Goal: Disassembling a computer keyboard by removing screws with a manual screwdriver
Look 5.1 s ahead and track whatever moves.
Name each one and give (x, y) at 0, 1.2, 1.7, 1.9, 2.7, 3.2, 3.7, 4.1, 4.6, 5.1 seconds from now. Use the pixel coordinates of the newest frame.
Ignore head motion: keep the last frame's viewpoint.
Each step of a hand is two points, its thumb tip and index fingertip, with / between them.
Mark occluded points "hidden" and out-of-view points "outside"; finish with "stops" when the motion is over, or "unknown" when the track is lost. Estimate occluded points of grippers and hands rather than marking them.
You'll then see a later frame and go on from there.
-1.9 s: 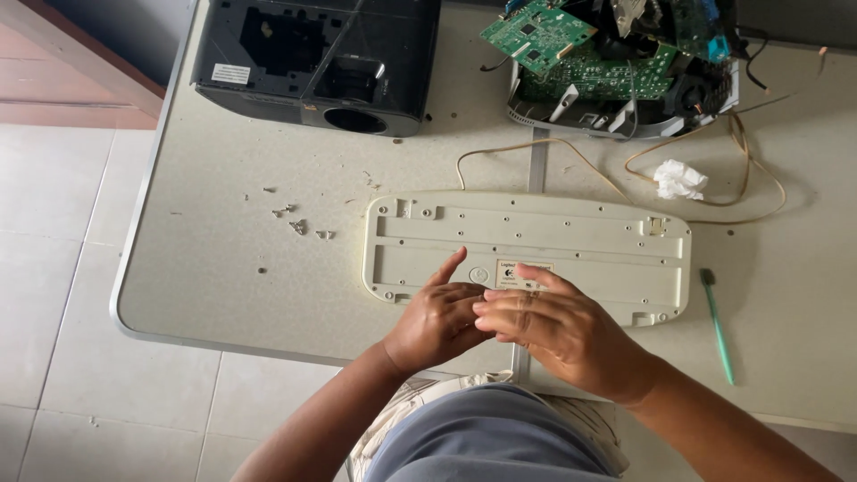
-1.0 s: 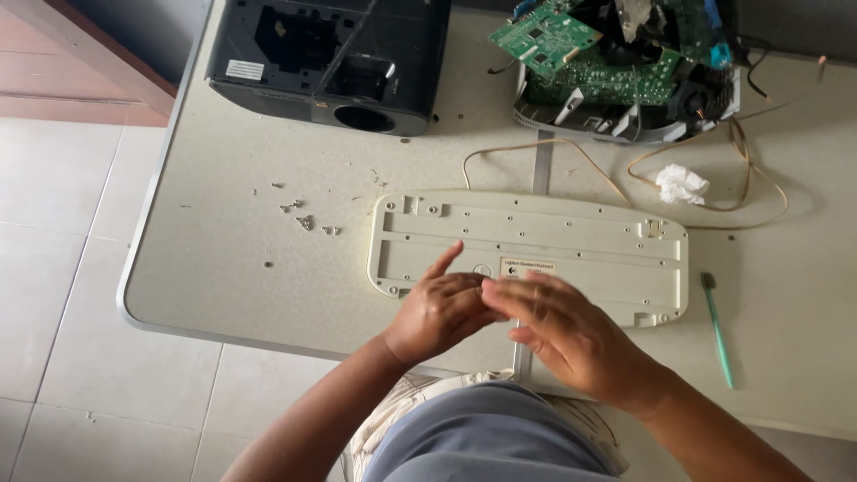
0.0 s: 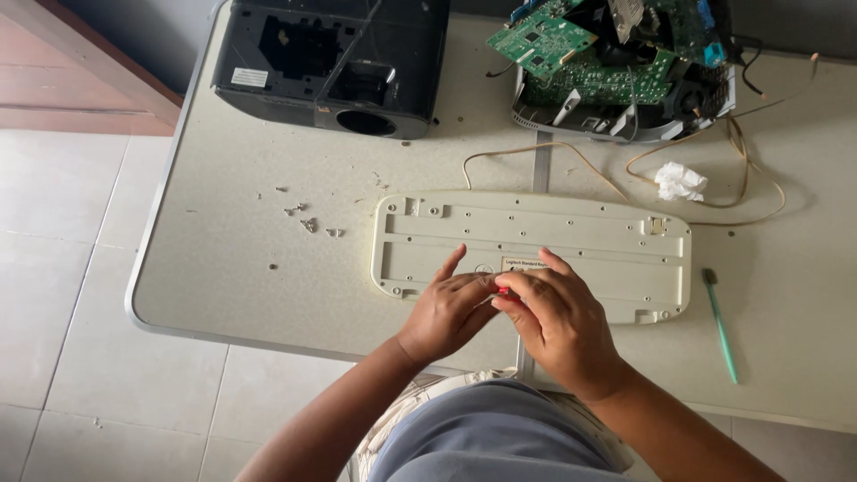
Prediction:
red-handled screwdriver: (503, 291) (632, 278) (667, 290) (686, 290) (785, 328) (851, 353) (849, 362) (816, 335) (813, 334) (809, 332)
left hand: (503, 304)/(503, 284) (316, 230)/(301, 231) (312, 227)/(309, 233) (312, 226)/(307, 232) (314, 224)/(308, 228) (619, 291)/(626, 282) (674, 316)/(702, 296) (672, 308)/(710, 290) stops
right hand: (493, 297)/(497, 276) (657, 280)/(678, 271) (716, 285)/(737, 283) (737, 285)/(758, 284) unknown

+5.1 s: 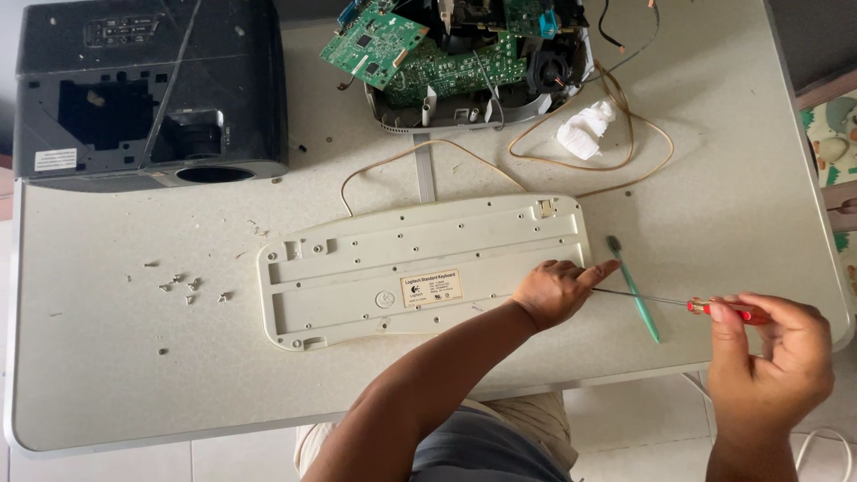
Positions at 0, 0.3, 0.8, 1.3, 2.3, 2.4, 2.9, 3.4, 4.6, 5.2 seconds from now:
red-handled screwdriver: (684, 304) (685, 305) (669, 304) (670, 305) (721, 317) (733, 338) (690, 373) (687, 378) (696, 310) (671, 302)
small silver screw: hidden hidden hidden hidden hidden hidden (478, 363) (462, 383) (584, 295) (581, 293)
left hand: (580, 281)/(613, 262) (582, 281)/(612, 261) (578, 282)/(590, 280) (580, 297)/(586, 285) (583, 301)/(583, 286) (571, 314)/(574, 282) (478, 382)/(477, 331) (473, 397)/(471, 348) (425, 333)/(451, 315) (422, 332)/(450, 315)
right hand: (721, 300)/(747, 298) (721, 301)/(747, 299) (695, 302)/(711, 301) (701, 298)/(722, 293) (791, 321)/(807, 312) (824, 355)/(816, 341) (807, 417)/(794, 391) (844, 422)/(811, 371) (731, 313)/(790, 296) (696, 302)/(742, 288)

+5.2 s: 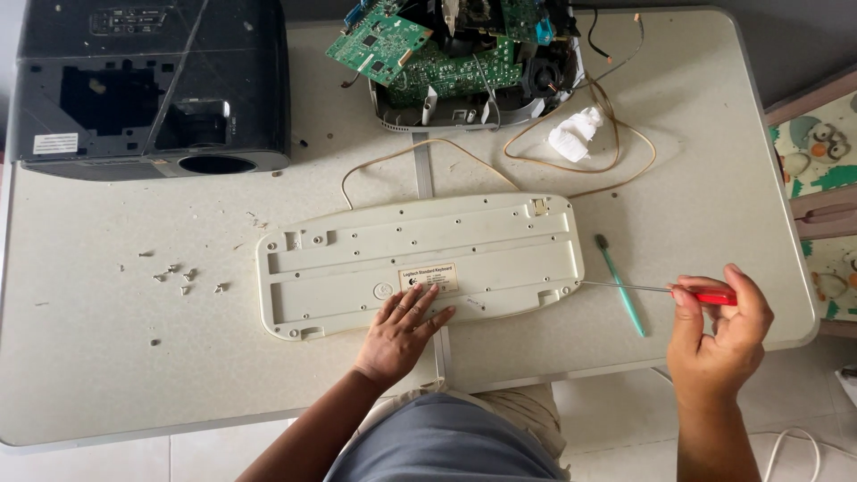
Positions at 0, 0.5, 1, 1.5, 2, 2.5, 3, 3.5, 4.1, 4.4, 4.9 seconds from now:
red-handled screwdriver: (664, 289) (660, 289) (655, 283) (652, 279) (648, 288) (651, 283) (647, 282) stops
right hand: (687, 289)/(730, 274) (679, 288)/(720, 273) (698, 284)/(707, 264) (688, 271)/(692, 252) (673, 282)/(687, 287) (697, 295)/(683, 246) (689, 300)/(684, 243) (660, 276)/(700, 292) (658, 273)/(674, 272) (676, 292)/(662, 251) (662, 288)/(683, 270)

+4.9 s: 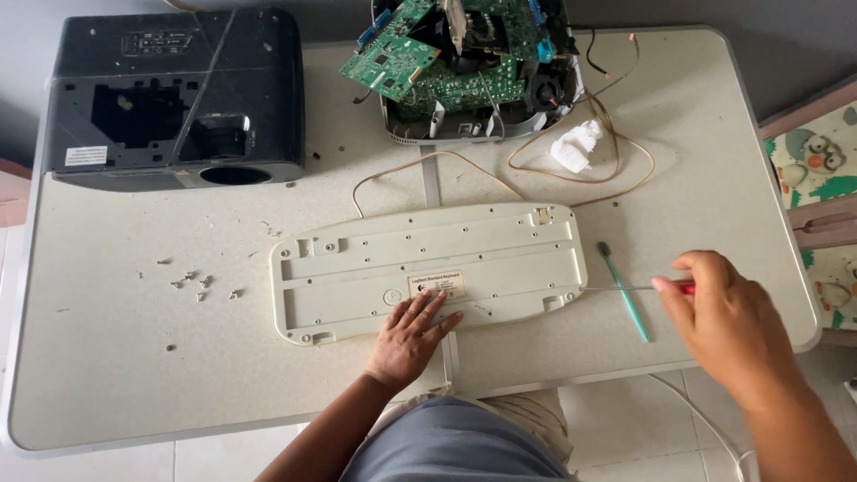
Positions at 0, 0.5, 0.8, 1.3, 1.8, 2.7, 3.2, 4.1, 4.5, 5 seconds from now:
red-handled screwdriver: (644, 288) (640, 294) (627, 296) (624, 280) (618, 282) (626, 283) (631, 282) (639, 284) (639, 324) (568, 226)
small silver screw: (584, 288) (584, 287) (582, 285) (576, 267) (577, 273) (580, 271) (578, 267) (581, 269) (579, 259) hidden
left hand: (432, 329)/(459, 313) (439, 328)/(459, 313) (482, 303)/(481, 257) (486, 296)/(480, 243) (485, 297)/(480, 244) (486, 297)/(481, 242) (488, 296)/(483, 242) (489, 293)/(484, 239) (486, 291)/(479, 236) (427, 276)/(407, 231)
right hand: (663, 290)/(681, 272) (664, 314)/(670, 304) (690, 317)/(663, 310) (646, 294)/(658, 306) (684, 301)/(652, 301) (686, 304)/(655, 294) (670, 292)/(645, 288) (663, 294)/(648, 288) (660, 341)/(637, 322) (566, 255)/(572, 241)

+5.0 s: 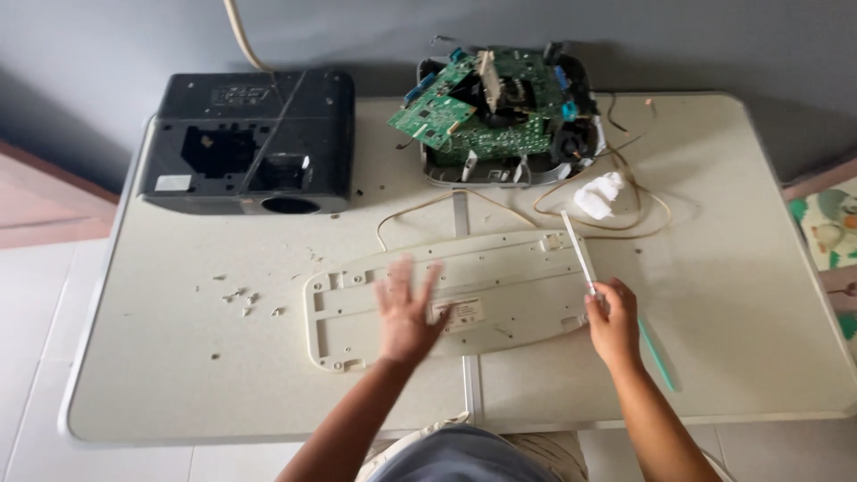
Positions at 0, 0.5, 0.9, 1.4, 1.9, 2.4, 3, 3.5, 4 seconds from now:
red-handled screwdriver: (587, 272) (584, 284) (581, 279) (575, 282) (635, 309) (621, 295) (591, 312) (587, 311) (590, 299)
beige Logitech keyboard: (451, 296) (449, 296) (448, 284) (444, 279) stops
small silver screw: hidden hidden hidden hidden (257, 305) (389, 290) (461, 322) (468, 333) (476, 324)
left hand: (450, 311)/(435, 267) (325, 308)/(291, 286) (309, 288)/(288, 266) (268, 315)/(263, 305) (258, 311)/(256, 305) (388, 294)/(384, 283) (457, 326)/(455, 303) (457, 335)/(463, 320) (464, 328)/(470, 311)
right hand: (584, 300)/(590, 287) (584, 311)/(584, 300) (583, 310)/(582, 299) (581, 318)/(582, 298) (636, 318)/(650, 306) (671, 299)/(679, 286) (656, 311)/(655, 293) (642, 303)/(650, 279) (618, 301)/(669, 262)

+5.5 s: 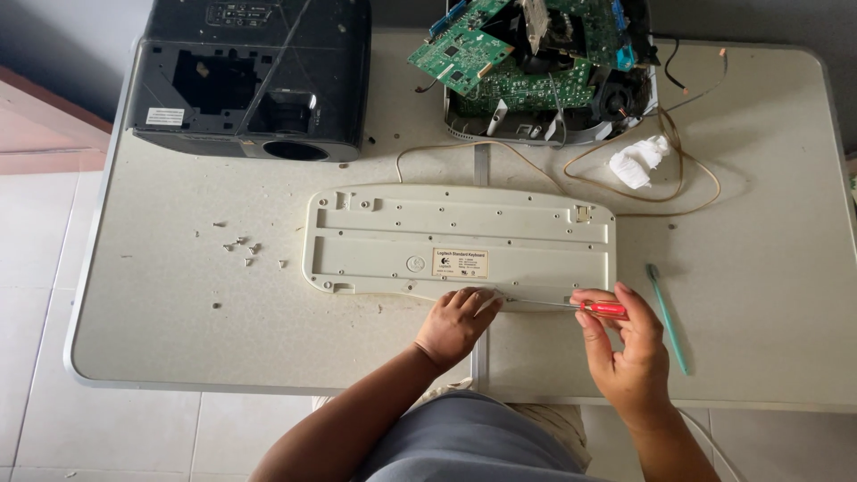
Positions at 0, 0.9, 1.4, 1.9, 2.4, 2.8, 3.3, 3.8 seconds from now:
red-handled screwdriver: (569, 305) (559, 306) (557, 307) (546, 305) stops
left hand: (482, 315)/(501, 299) (481, 315)/(500, 299) (481, 315)/(500, 300) (480, 316)/(500, 300) (489, 312)/(500, 300) (506, 300)/(506, 296) (508, 299)/(508, 297) (507, 350)/(499, 346)
right hand: (587, 318)/(616, 290) (572, 318)/(594, 289) (570, 319)/(589, 291) (556, 319)/(564, 285) (567, 315)/(566, 288) (566, 320)/(564, 293) (553, 312)/(564, 288) (565, 322)/(548, 292)

